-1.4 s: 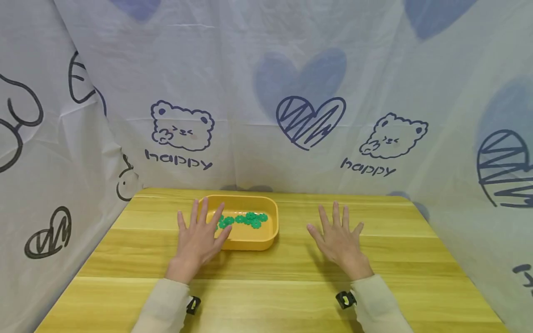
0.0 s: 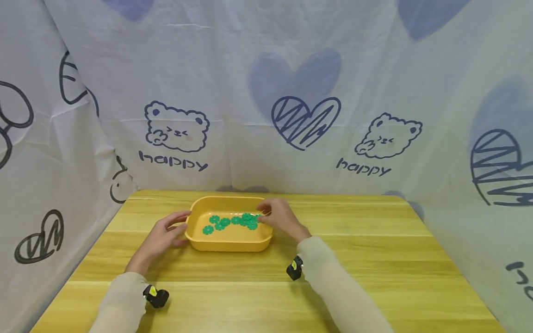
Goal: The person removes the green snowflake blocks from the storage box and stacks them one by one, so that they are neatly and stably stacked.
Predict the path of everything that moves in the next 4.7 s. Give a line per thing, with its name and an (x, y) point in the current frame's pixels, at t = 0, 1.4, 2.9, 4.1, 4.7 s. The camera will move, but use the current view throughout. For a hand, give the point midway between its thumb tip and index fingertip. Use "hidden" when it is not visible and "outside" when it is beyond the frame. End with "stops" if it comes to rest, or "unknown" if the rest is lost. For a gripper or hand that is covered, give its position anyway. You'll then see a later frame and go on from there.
green snowflake block: (252, 226) hidden (247, 229) hidden (251, 238)
right hand: (256, 212) (253, 224) (249, 229) (249, 234) (250, 234)

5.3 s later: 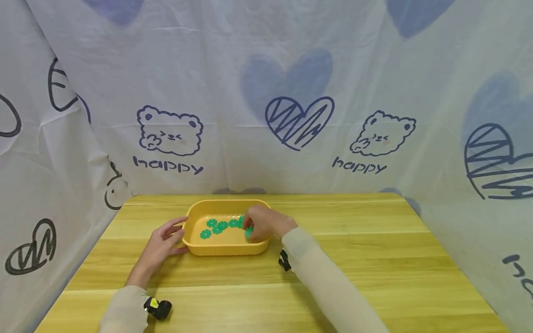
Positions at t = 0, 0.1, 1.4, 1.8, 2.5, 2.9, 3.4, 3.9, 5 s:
green snowflake block: (248, 232) (250, 231) (308, 246) (309, 249) (310, 252) stops
right hand: (247, 231) (248, 229) (303, 244) (304, 247) (305, 249) (304, 248) (283, 228) (251, 216) (242, 218)

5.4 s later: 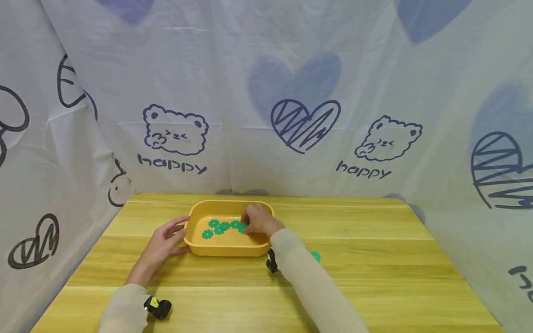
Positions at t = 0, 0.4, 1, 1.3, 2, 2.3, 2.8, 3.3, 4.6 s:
green snowflake block: (244, 227) (245, 228) (244, 230) (244, 230) (244, 232) (242, 232) (257, 226) (282, 231) (313, 253)
right hand: (243, 224) (245, 225) (244, 228) (243, 229) (243, 229) (242, 229) (256, 224) (279, 230) (310, 250)

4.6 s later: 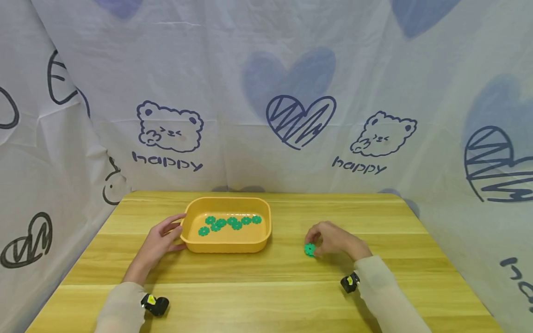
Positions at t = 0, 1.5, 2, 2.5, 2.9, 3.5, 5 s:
right hand: (306, 246) (307, 248) (307, 248) (307, 248) (295, 231) (255, 213) (236, 224)

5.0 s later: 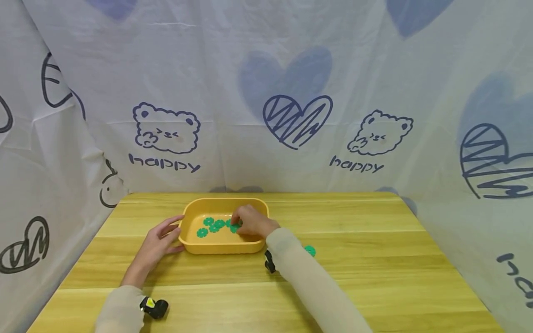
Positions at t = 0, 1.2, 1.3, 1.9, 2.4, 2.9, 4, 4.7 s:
green snowflake block: (234, 228) (236, 234) (236, 233) (254, 226) (274, 229) (294, 234) (309, 248) (309, 250)
right hand: (234, 225) (236, 230) (236, 229) (254, 224) (273, 227) (292, 233) (306, 245) (306, 247)

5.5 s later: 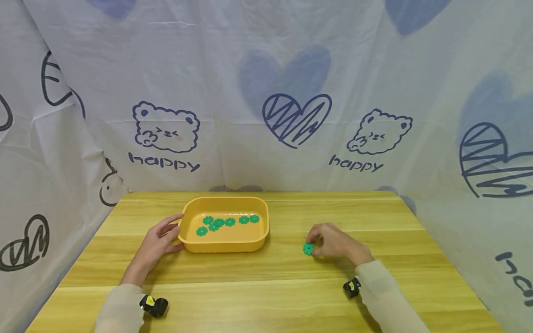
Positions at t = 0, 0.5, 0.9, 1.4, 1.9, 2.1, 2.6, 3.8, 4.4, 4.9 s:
right hand: (305, 246) (304, 247) (304, 246) (297, 233) (269, 219) (257, 215) (243, 216) (238, 220) stops

